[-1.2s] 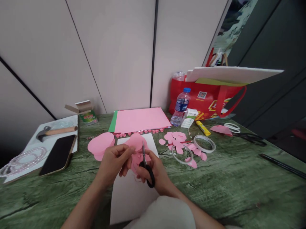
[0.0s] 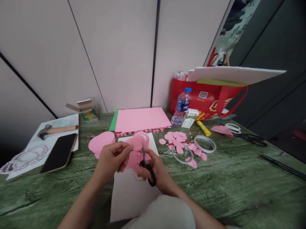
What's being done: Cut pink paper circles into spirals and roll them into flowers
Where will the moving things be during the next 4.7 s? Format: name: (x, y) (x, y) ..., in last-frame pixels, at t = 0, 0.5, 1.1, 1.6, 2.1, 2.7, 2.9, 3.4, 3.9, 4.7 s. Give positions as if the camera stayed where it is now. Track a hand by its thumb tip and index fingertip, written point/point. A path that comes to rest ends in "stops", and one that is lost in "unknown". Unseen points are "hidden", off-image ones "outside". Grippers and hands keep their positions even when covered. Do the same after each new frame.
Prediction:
left hand: (133, 147)/(132, 153) (139, 149)/(134, 163) (141, 152)/(133, 165) (136, 148)/(134, 159) (141, 155)/(135, 168) (138, 151)/(135, 161) (135, 148)/(135, 157) (138, 149)/(131, 164) stops
right hand: (136, 169)/(139, 154) (135, 170)/(138, 155) (135, 170)/(140, 155) (136, 169)/(139, 154) (134, 174)/(139, 156) (135, 172)/(139, 158) (135, 172)/(137, 156) (133, 175)/(135, 162) (134, 174)/(137, 165) (133, 176)/(138, 163)

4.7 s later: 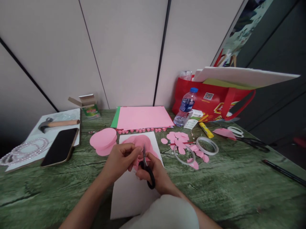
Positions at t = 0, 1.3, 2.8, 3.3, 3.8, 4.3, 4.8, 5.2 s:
black-handled scissors: (146, 169) (146, 170) hidden (163, 153) (166, 153) (170, 153) stops
pink paper spiral: (141, 148) (141, 150) (144, 158) (145, 158) (146, 159) (145, 157) stops
left hand: (143, 149)/(137, 162) (139, 145)/(138, 156) (138, 149)/(136, 154) (132, 147)/(130, 149) (144, 154)/(143, 156) (124, 143)/(123, 140) (127, 144)/(124, 139) (130, 144)/(125, 141)

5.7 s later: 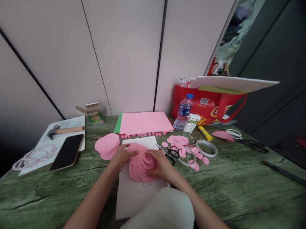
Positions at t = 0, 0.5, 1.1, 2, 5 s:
pink paper spiral: (147, 162) (149, 161) (139, 160) (109, 146) (110, 146)
stack of pink paper spirals: (138, 163) (139, 166) (133, 162) (104, 150) (107, 151)
white foam board: (141, 183) (141, 183) (141, 183) (139, 179) (143, 173)
left hand: (140, 151)/(134, 145) (146, 159)/(146, 149) (138, 154)/(136, 147) (101, 138)/(91, 134) (102, 142)/(96, 138)
right hand: (149, 174)/(146, 153) (150, 175)/(153, 143) (147, 162)/(152, 140) (150, 191)/(147, 187) (191, 135)/(190, 128)

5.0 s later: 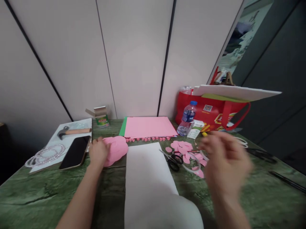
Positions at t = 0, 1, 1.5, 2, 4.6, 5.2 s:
pink paper spiral: (116, 148) (115, 150) (117, 148) (115, 148) (113, 148) (111, 144)
white foam board: (148, 176) (148, 176) (149, 176) (154, 168) (149, 175) (149, 175)
thin clear tape roll: (191, 162) (198, 170) stops
left hand: (109, 144)/(103, 140) (108, 146)/(105, 142) (113, 145)/(110, 139) (108, 142)/(107, 141) (107, 141)/(104, 140) (104, 134)/(104, 134)
right hand: (197, 140)/(196, 134) (179, 159)/(178, 154) (159, 171)/(164, 155) (170, 159)/(169, 156) unknown

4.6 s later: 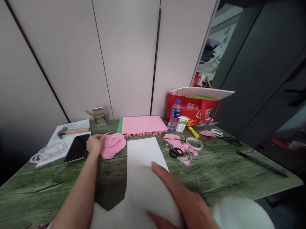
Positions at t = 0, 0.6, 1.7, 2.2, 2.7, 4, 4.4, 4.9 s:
pink paper spiral: (112, 142) (111, 138) (139, 149) (136, 148) (139, 147) (140, 149) (140, 149) (135, 149)
left hand: (106, 137)/(103, 136) (105, 128)/(105, 129) (141, 134)/(140, 135) (144, 139)/(142, 142) (146, 139)/(145, 142) (148, 139)/(144, 144) (146, 139)/(143, 144) (137, 137)/(134, 142)

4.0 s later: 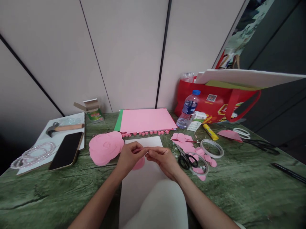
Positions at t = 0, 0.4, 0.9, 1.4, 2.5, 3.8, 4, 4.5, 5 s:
pink paper spiral: (139, 163) (139, 163) (133, 161) (135, 149) (118, 156) (127, 164) (121, 166) (119, 170) (135, 158)
white foam board: (146, 174) (146, 174) (146, 175) (149, 155) (149, 151) (153, 161) (152, 162) (153, 165) (153, 165)
left hand: (150, 150)/(144, 154) (148, 148)/(144, 154) (136, 144)/(132, 150) (130, 139)/(128, 144) (123, 139)/(120, 140) (131, 153)/(125, 155) (129, 152)/(120, 156) (131, 145)/(124, 150) (133, 140)/(132, 141)
right hand: (150, 152)/(147, 151) (150, 151)/(146, 151) (157, 160)/(156, 149) (168, 142)/(169, 141) (188, 156)/(184, 153) (153, 176)/(147, 163) (153, 179)/(146, 165) (148, 165)/(143, 162) (148, 172)/(143, 163)

